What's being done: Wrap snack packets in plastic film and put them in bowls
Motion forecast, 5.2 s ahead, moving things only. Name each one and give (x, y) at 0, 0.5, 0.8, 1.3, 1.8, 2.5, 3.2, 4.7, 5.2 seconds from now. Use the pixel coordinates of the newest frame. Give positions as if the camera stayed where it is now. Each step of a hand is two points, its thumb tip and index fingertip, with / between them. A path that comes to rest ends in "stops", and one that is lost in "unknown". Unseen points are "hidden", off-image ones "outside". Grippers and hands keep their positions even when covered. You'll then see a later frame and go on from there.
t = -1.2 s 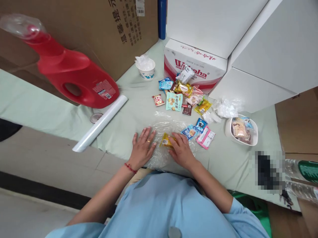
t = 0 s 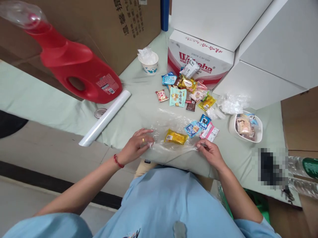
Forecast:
yellow snack packet: (176, 138) (176, 138) (176, 138) (177, 138) (172, 134) (173, 134) (176, 135) (258, 132) (257, 130)
clear plastic film sheet: (173, 138) (175, 133) (175, 134) (175, 133) (172, 134) (174, 135) (177, 135) (258, 132) (257, 130)
left hand: (151, 143)/(155, 144) (153, 120)/(150, 112) (156, 142)/(162, 137) (172, 135)/(176, 133) (160, 115)/(157, 112) (170, 130)/(169, 129) (175, 146)/(181, 141) (161, 140)/(162, 136) (154, 81)/(152, 70)
right hand: (198, 145)/(197, 147) (203, 128)/(202, 127) (182, 121)/(184, 113) (179, 132)/(176, 131) (174, 143)/(168, 143) (176, 143)/(170, 140) (185, 138)/(183, 139) (259, 129)/(257, 128) unknown

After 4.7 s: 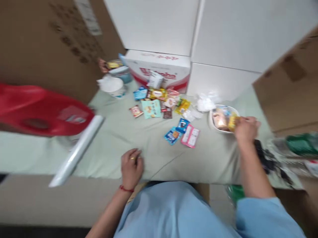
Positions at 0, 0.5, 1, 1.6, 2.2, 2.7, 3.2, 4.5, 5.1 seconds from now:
white paper cup with blue pattern: (116, 89) (113, 89) (128, 109) (148, 148) (148, 148) (153, 152) (156, 145) (265, 91) hidden
crumpled white plastic wad: (110, 83) (107, 83) (126, 104) (148, 150) (150, 151) (151, 153) (206, 89) (203, 97) (203, 97)
left hand: (139, 157)/(141, 153) (121, 100)/(116, 91) (128, 119)/(128, 118) (142, 159)/(145, 156) (143, 160)/(148, 157) (141, 157)/(146, 149) (143, 159)/(151, 157) (161, 164)/(170, 160) (127, 92)/(125, 86)

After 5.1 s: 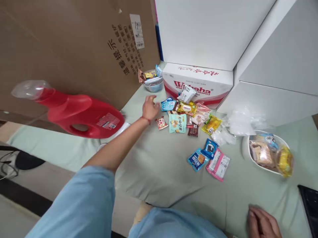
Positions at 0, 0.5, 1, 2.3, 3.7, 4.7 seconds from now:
clear bowl full of snack packets: (153, 81) (152, 90) (149, 119) stops
crinkled clear plastic film piece: (227, 136) (227, 136) (227, 136) (210, 177) (205, 176) (216, 182)
left hand: (158, 103)/(157, 97) (154, 100)/(153, 99) (153, 152)/(147, 141) (218, 188)/(212, 187) (186, 172)/(185, 177) (224, 202)/(223, 201)
right hand: (253, 216)/(251, 206) (251, 213)/(250, 208) (246, 182)/(241, 176) (217, 191)/(216, 190) (223, 179)/(223, 179) (238, 190)/(233, 187)

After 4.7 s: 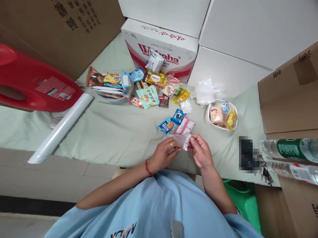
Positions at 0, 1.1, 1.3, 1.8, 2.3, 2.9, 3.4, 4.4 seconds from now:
crinkled clear plastic film piece: (180, 141) (154, 142) (149, 139) (167, 147) (179, 144) (156, 136) (157, 140) (175, 141)
left hand: (181, 150)/(181, 149) (138, 130)/(142, 136) (136, 128)/(140, 133) (151, 128)/(154, 133) (166, 152)/(165, 147) (153, 146)/(156, 148) (146, 144)/(149, 147) (172, 134)/(169, 135)
right hand: (191, 138)/(189, 140) (167, 130)/(167, 133) (153, 141)/(158, 138) (181, 138)/(184, 141) (192, 136)/(193, 138) (152, 146)/(153, 145) (154, 140)/(158, 142) (182, 151)/(182, 152)

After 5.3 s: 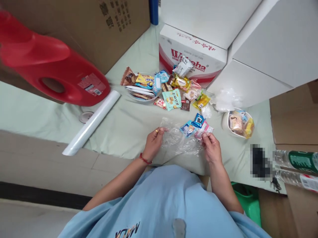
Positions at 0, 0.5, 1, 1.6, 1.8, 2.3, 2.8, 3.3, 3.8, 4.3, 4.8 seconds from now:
crinkled clear plastic film piece: (182, 139) (177, 135) (192, 137) (193, 137) (191, 135) (183, 133) (182, 134) (201, 138) (206, 136) (193, 137) (180, 134)
left hand: (163, 128)/(168, 132) (150, 124)/(150, 123) (188, 149)/(191, 136) (190, 152)/(195, 144) (200, 162)/(200, 157) (194, 159)/(192, 151) (190, 151)/(191, 154) (201, 149)/(201, 150) (206, 149)/(205, 149) (187, 137)/(187, 140) (181, 142)/(180, 144)
right hand: (204, 134)/(204, 138) (206, 130)/(206, 135) (214, 135)/(212, 140) (213, 146)/(212, 147) (211, 141)/(212, 144) (200, 139)/(203, 142) (206, 139)/(202, 138) (204, 152)/(203, 150) (209, 149)/(207, 150) (201, 146)/(201, 149) (182, 142)/(184, 144)

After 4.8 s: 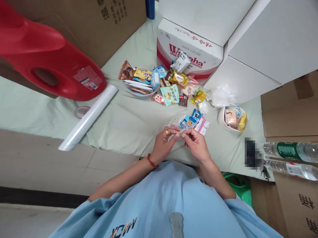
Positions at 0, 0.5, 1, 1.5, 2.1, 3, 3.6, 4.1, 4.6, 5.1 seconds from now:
crinkled clear plastic film piece: (179, 126) (187, 128) (193, 131) (186, 130) (175, 127) (179, 128) (181, 142) (175, 138) (183, 128) (184, 121)
left hand: (180, 134)/(179, 136) (189, 138)/(188, 139) (193, 138)/(191, 141) (191, 140)/(187, 139) (186, 140)/(184, 138) (193, 138)/(190, 140) (169, 128)/(164, 130) (160, 128)/(168, 137) (175, 127)/(174, 138) (174, 127)/(174, 131)
right hand: (182, 134)/(183, 137) (190, 135)/(189, 138) (196, 138)/(194, 141) (197, 137)/(194, 138) (189, 134)/(188, 137) (195, 140)/(192, 143) (204, 149)/(204, 150) (198, 141)/(200, 143) (215, 134)/(216, 136) (189, 126)/(185, 131)

